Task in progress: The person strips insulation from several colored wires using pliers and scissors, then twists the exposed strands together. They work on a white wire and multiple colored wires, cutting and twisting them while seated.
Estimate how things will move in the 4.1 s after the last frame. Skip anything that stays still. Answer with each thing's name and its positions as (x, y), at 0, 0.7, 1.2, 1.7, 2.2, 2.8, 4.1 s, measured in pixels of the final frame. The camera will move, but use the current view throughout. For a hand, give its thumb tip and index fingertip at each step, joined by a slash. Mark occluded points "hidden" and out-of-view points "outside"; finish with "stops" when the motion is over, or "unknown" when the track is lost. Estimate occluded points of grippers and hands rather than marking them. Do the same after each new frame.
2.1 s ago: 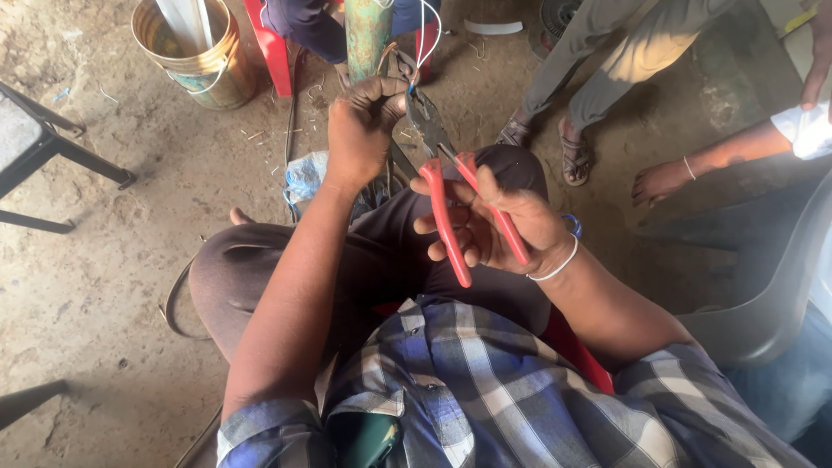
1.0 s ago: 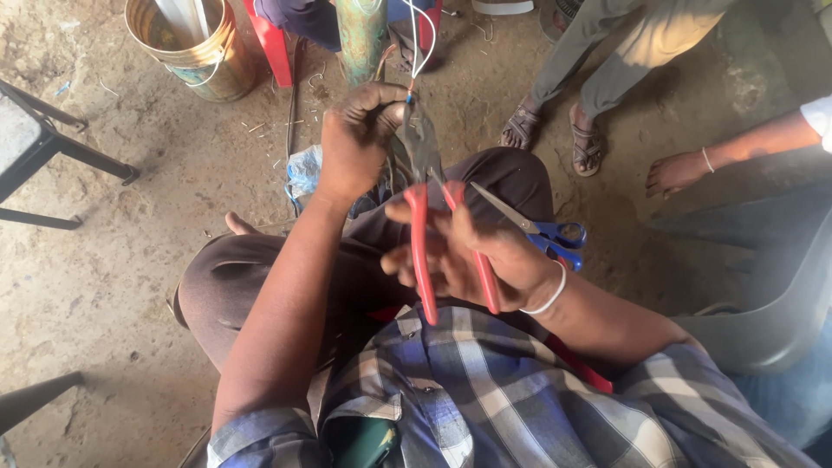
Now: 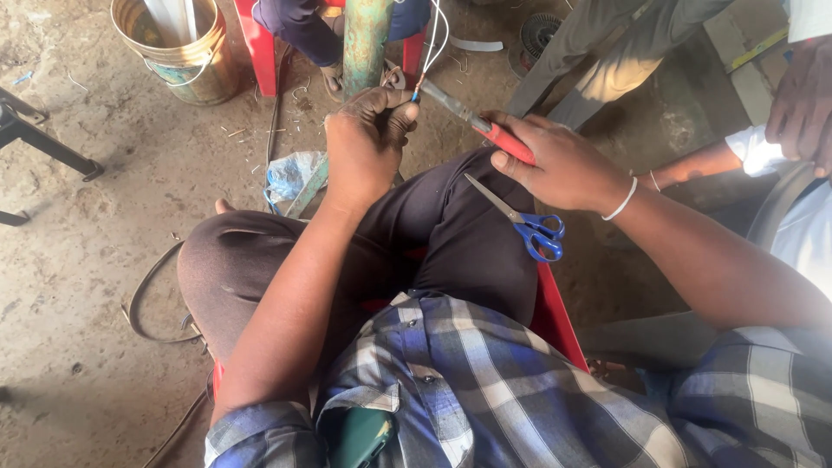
red-handled pliers: (491, 131) (494, 142) (501, 129) (492, 130) (501, 136) (477, 113) (488, 123)
left hand: (416, 108)/(410, 100) (421, 108)/(415, 93) (418, 106)/(410, 98) (412, 101)/(402, 97) (420, 98)/(408, 79) (410, 99)/(401, 89) (410, 105)/(407, 98)
right hand: (493, 160)/(492, 114) (496, 173)/(488, 133) (496, 158)/(487, 99) (485, 153)/(495, 128) (500, 165)/(504, 149) (469, 136)/(463, 82) (476, 146)/(465, 108)

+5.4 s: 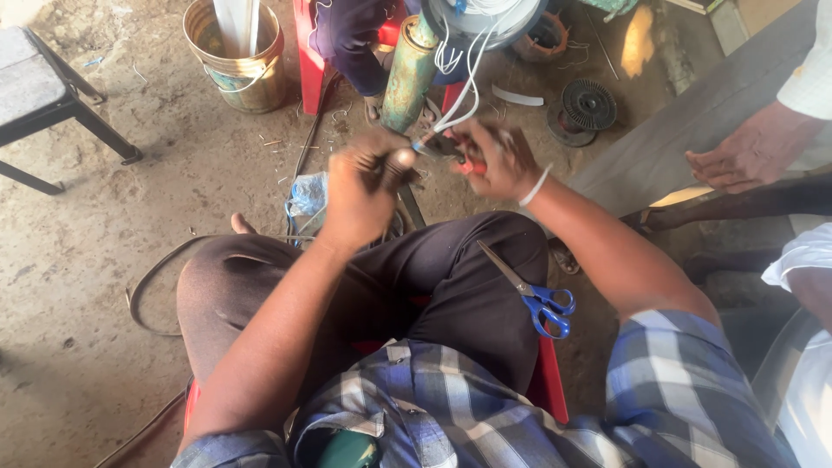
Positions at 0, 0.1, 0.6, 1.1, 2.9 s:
red-handled pliers: (468, 159) (469, 173) (512, 184) (441, 306) (415, 304)
bunch of white and colored wires: (428, 135) (426, 139) (449, 118) (472, 117) (472, 117)
left hand: (419, 155)/(417, 158) (414, 153)/(405, 156) (422, 142)/(425, 126) outside (391, 60)/(372, 45)
right hand: (455, 163)/(454, 123) (457, 184)/(460, 143) (517, 222)/(525, 204) (466, 348)/(482, 322) (411, 320)/(416, 291)

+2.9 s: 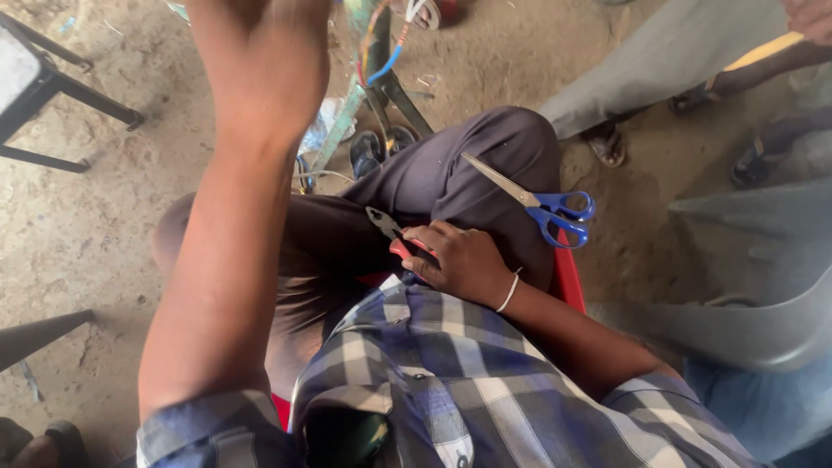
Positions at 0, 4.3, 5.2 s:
bunch of white and colored wires: (403, 36) outside outside

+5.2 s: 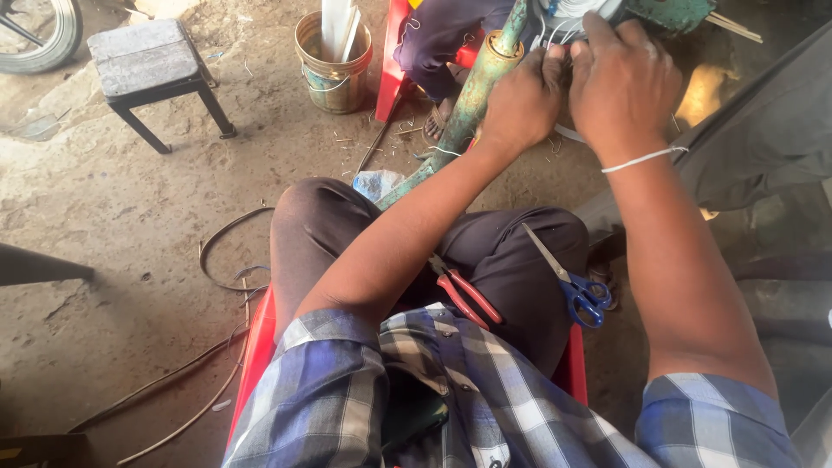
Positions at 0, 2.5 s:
left hand: (558, 48)/(550, 65) (631, 17)/(624, 2)
right hand: (583, 53)/(591, 24) (560, 91)/(556, 89)

